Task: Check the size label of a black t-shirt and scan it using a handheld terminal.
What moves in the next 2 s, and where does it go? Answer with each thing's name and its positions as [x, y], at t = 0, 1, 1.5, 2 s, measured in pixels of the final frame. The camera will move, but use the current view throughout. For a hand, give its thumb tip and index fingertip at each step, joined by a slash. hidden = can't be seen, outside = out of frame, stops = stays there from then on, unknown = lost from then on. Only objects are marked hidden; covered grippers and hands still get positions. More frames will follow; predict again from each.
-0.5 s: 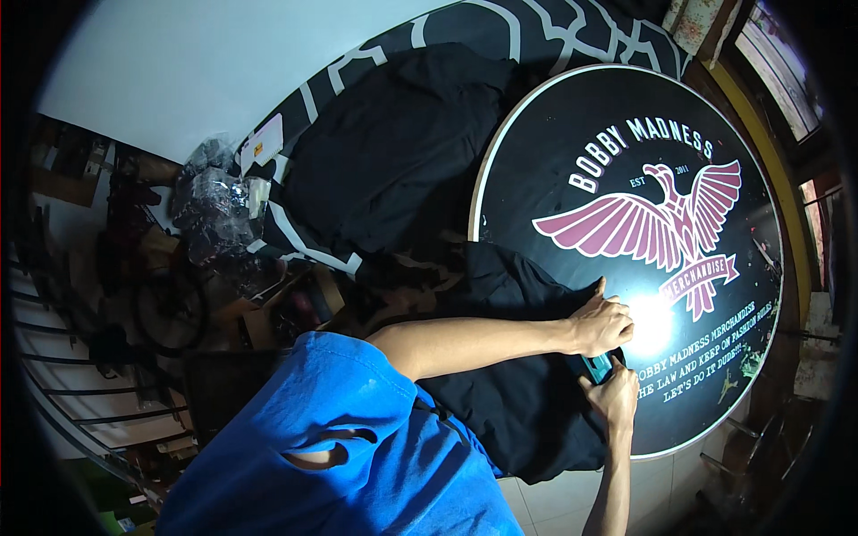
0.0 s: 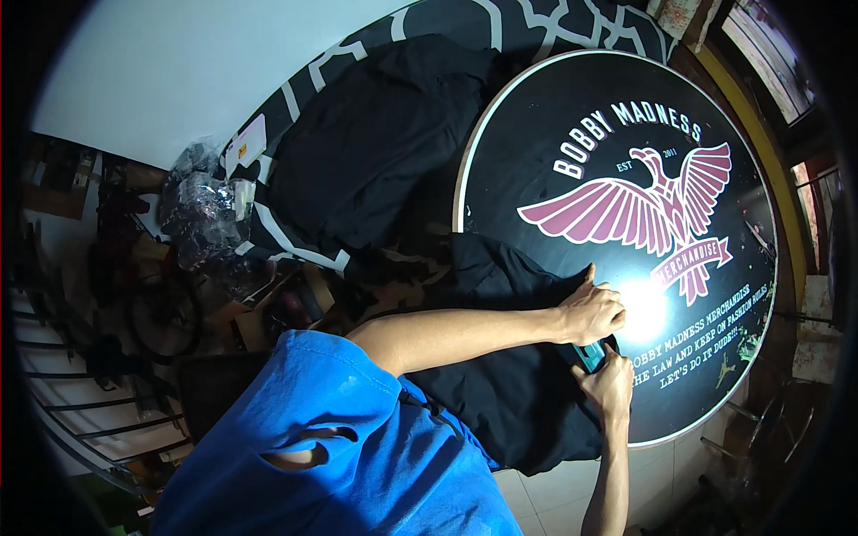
teal handheld terminal: [593, 354] [574, 347] stops
right hand: [575, 370]/[602, 348] [560, 366]/[587, 355] stops

